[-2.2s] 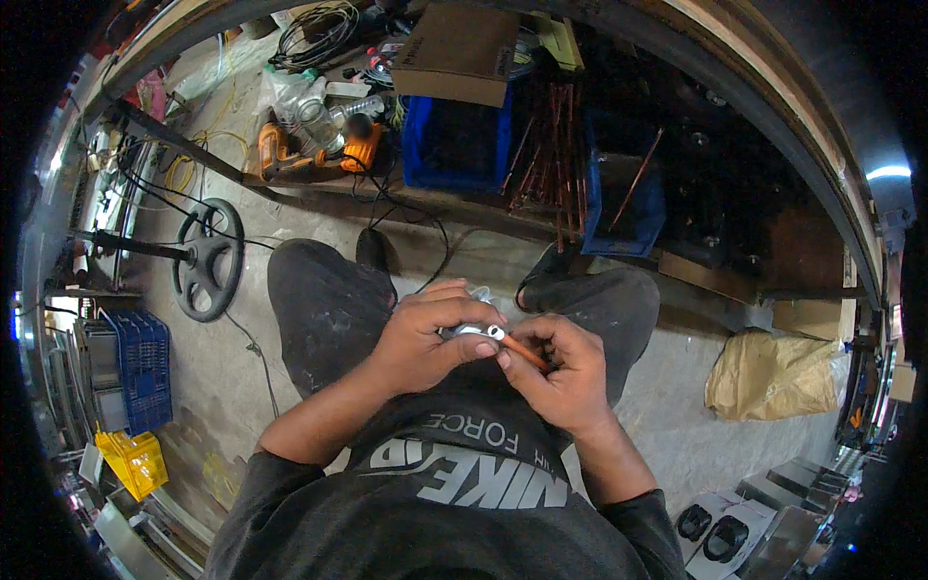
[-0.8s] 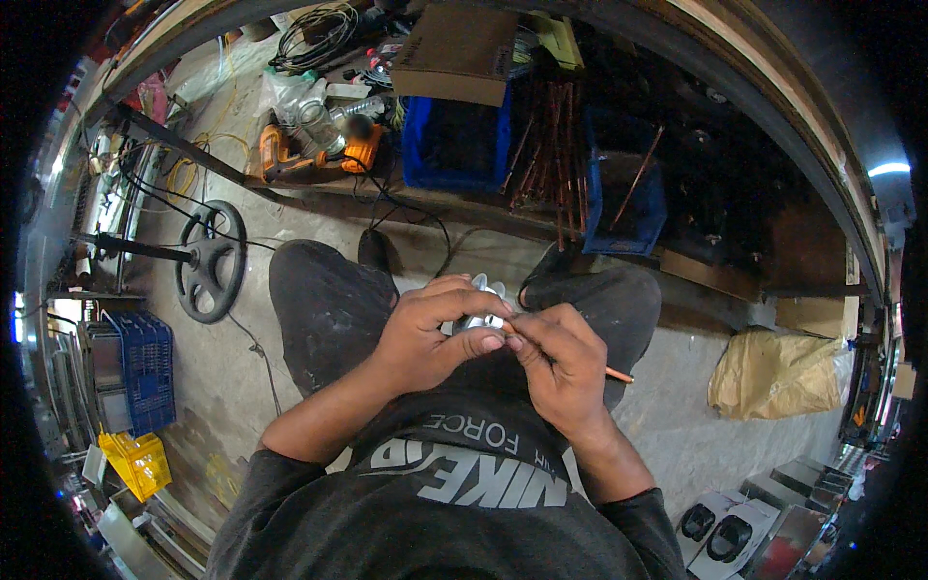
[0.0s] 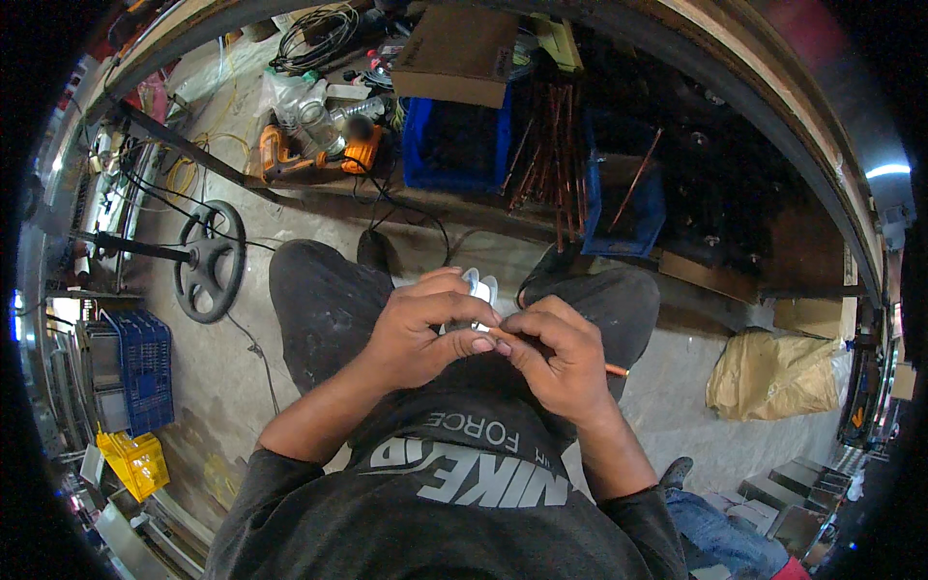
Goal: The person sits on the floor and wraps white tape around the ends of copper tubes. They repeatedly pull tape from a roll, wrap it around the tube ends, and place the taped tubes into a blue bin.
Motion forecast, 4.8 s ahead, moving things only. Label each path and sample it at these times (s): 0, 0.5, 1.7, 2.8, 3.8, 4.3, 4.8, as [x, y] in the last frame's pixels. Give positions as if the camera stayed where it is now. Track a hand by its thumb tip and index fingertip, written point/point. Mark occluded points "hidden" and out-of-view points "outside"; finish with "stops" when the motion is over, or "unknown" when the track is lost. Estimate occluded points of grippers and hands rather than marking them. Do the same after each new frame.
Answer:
copper tube: [557, 351] [536, 340] [561, 330] [589, 337] [571, 330] [556, 341] [521, 347]
roll of white tape: [477, 290] [495, 294] [488, 283] [472, 267] [481, 265] [477, 265] [495, 283]
left hand: [493, 351]/[491, 322] [505, 360]/[513, 327] [496, 337]/[510, 314] [481, 326]/[474, 306] [492, 333]/[495, 301] [496, 340]/[497, 301] [492, 361]/[510, 330]
right hand: [503, 346]/[505, 326] [518, 344]/[518, 329] [508, 333]/[504, 308] [487, 335]/[494, 311] [517, 322]/[521, 309] [507, 335]/[508, 317] [519, 348]/[509, 335]

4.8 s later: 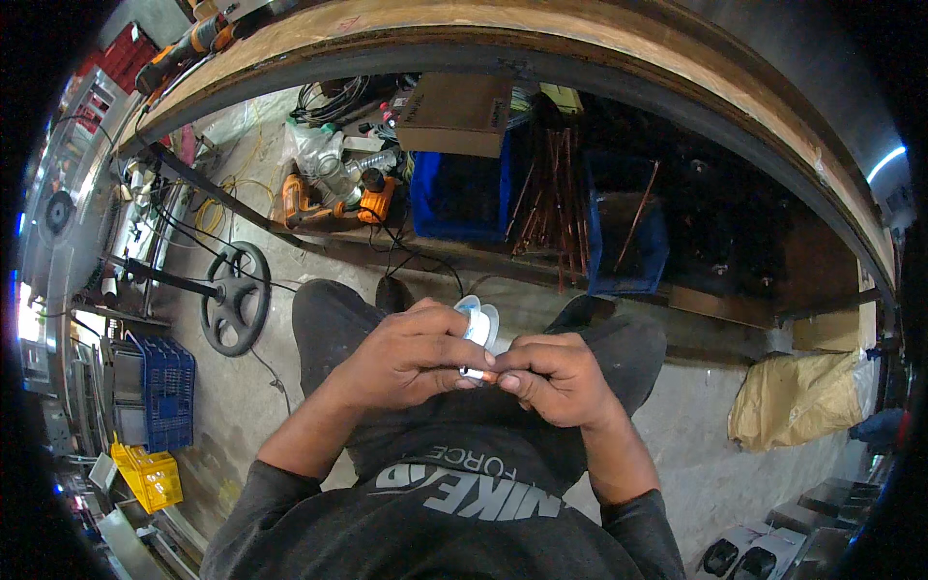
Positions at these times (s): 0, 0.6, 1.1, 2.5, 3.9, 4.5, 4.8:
copper tube: [500, 380] [534, 372] [523, 378] [504, 376] [577, 374] [450, 329] [499, 340]
roll of white tape: [476, 322] [453, 295] [458, 307] [445, 314] [462, 299] [465, 302] [485, 290]
left hand: [473, 393]/[489, 364] [468, 352]/[463, 325] [466, 370]/[467, 335] [452, 377]/[456, 347] [453, 305]/[466, 281] [461, 327]/[468, 317] [480, 297]/[484, 298]
right hand: [498, 381]/[490, 369] [489, 358]/[490, 342] [485, 365]/[479, 353] [466, 379]/[464, 355] [590, 305]/[554, 331] [471, 371]/[476, 361] [367, 491]/[348, 447]

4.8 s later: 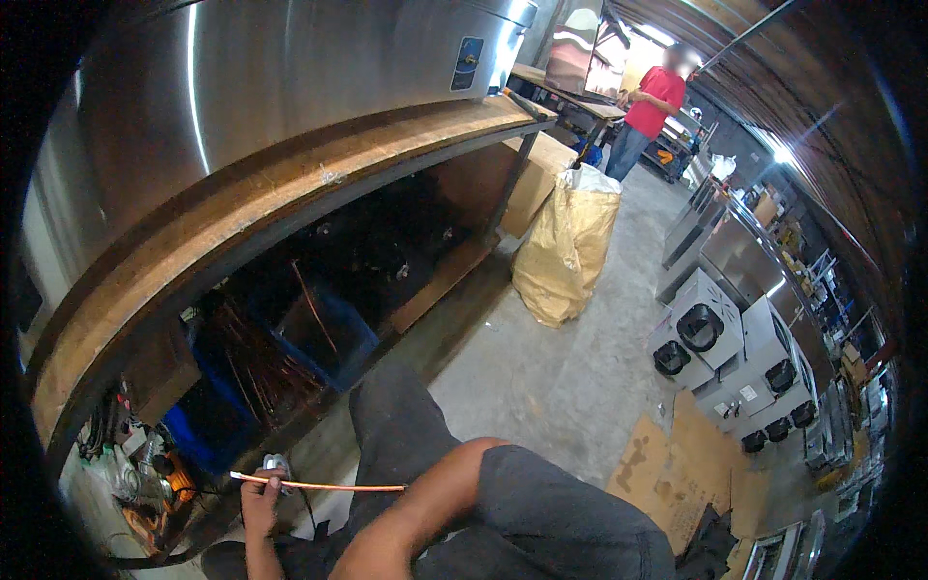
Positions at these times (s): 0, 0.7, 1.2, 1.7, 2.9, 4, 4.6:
copper tube: [319, 486] [297, 487] [308, 487] [323, 485] [297, 467] [292, 461] [314, 464]
roll of white tape: [276, 468] [269, 471] [270, 471] [276, 468] [284, 481] [309, 477] [357, 476]
left hand: [277, 476]/[282, 473] [274, 481]/[278, 480] [278, 481]/[282, 479] [295, 482]/[295, 472] [264, 464]/[278, 462] [238, 463]/[258, 467] [243, 506]/[212, 478]
right hand: outside outside outside outside [308, 498]/[291, 474] [316, 486]/[316, 468] [365, 476]/[367, 463]

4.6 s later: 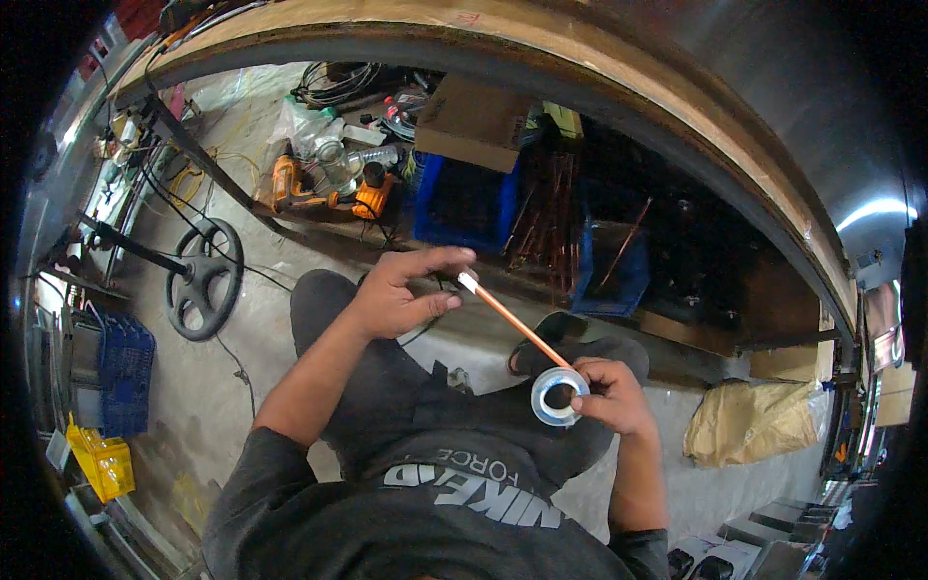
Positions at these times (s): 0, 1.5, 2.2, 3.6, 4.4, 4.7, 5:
copper tube: [544, 348] [544, 351] [544, 379] [575, 353] [568, 355] [535, 328] [555, 258]
roll of white tape: [560, 396] [560, 380] [579, 416] [592, 383] [584, 401] [561, 384] [544, 287]
left hand: [456, 302]/[466, 255] [420, 286]/[426, 268] [427, 350]/[457, 335] [472, 284]/[445, 323] [443, 308]/[462, 289] [427, 276]/[443, 248] [495, 396]/[499, 382]
right hand: [569, 405]/[577, 397] [567, 397]/[582, 379] [596, 434]/[598, 414] [604, 405]/[618, 381] [600, 421]/[614, 400] [577, 398]/[581, 380] [561, 301]/[546, 302]

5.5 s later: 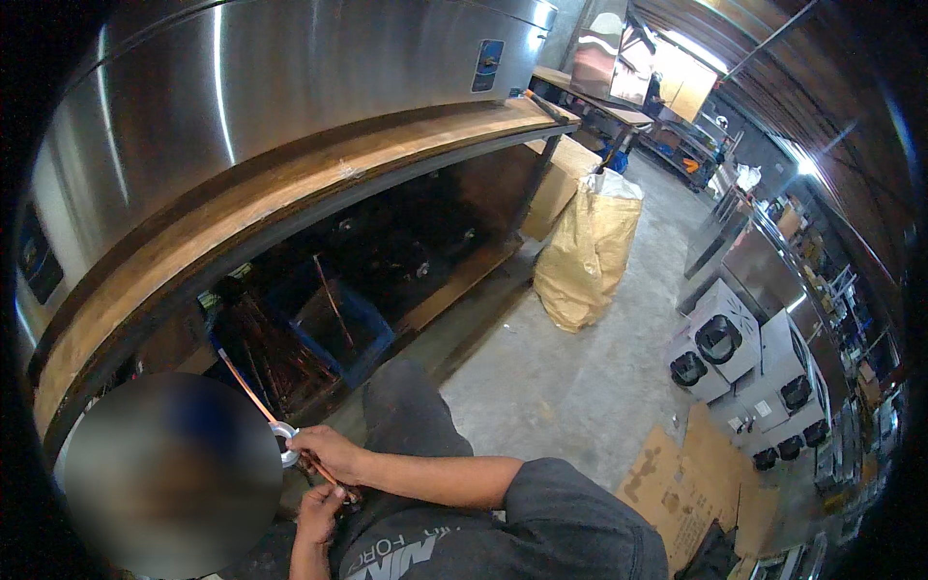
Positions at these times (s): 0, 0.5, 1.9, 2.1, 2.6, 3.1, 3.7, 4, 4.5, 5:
copper tube: [281, 429] [256, 443] [332, 481] [347, 462] [289, 474] [285, 465] [279, 470] [283, 461] [282, 462] [276, 469]
roll of white tape: [284, 444] [309, 486] [377, 498] [343, 510] [349, 420] [303, 442] [316, 452] [318, 455] [328, 458] [324, 441]
left hand: [345, 494]/[347, 486] [279, 457]/[289, 449] [270, 542]/[247, 524] [301, 508]/[286, 469] [301, 482]/[308, 473] [294, 450]/[305, 447] [297, 459]/[302, 458] [314, 466]/[312, 459] [304, 474]/[302, 476] [288, 481]/[289, 475]
right hand: [285, 442]/[290, 455] [321, 490]/[322, 489] [400, 501]/[388, 476] [367, 506]/[354, 491] [356, 437]/[346, 415] [332, 465]/[317, 434] [327, 464]/[315, 445] [326, 469]/[304, 446] [322, 473]/[306, 451] [311, 446]/[308, 442]

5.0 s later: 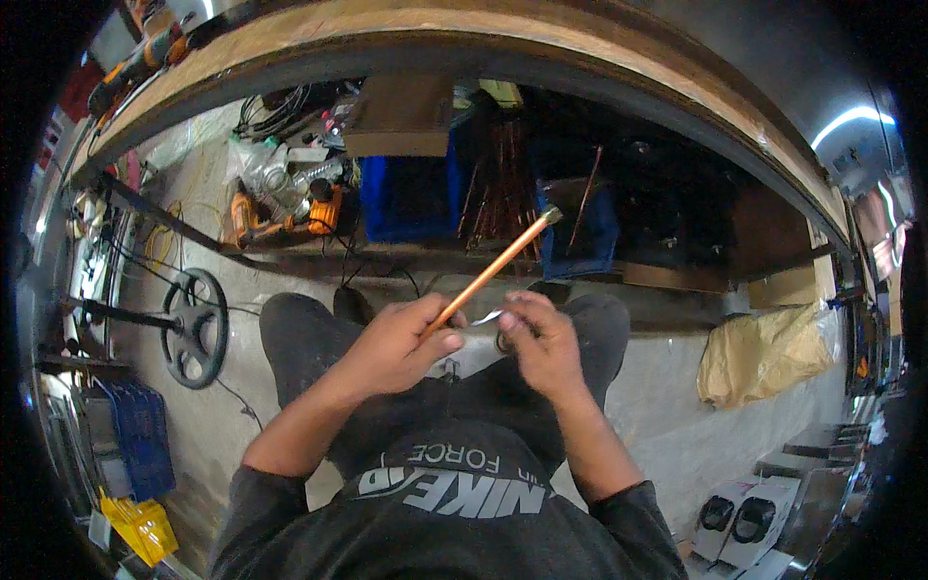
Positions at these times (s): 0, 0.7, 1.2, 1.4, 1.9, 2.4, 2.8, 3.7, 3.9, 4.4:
copper tube: [451, 309] [447, 362] [447, 360] [451, 348] [452, 363] [461, 347] [500, 331] [476, 349] [478, 359] [460, 344]
roll of white tape: [519, 322] [528, 292] [548, 291] [547, 288] [548, 292] [533, 306] [532, 317] [513, 302] [518, 308] [502, 318]
left hand: [457, 332]/[456, 324] [440, 370]/[454, 376] [443, 366]/[455, 377] [444, 365]/[448, 357] [441, 368]/[439, 370] [462, 357]/[463, 343] [508, 332]/[504, 312] [474, 354]/[468, 305] [479, 369]/[485, 325] [456, 355]/[464, 332]
right hand: [503, 316]/[500, 308] [511, 304]/[510, 290] [540, 291]/[537, 280] [542, 289]/[538, 283] [552, 298]/[540, 290] [526, 307]/[519, 300] [522, 322]/[513, 313] [481, 334]/[483, 308] [486, 340]/[489, 315] [480, 348]/[482, 334]

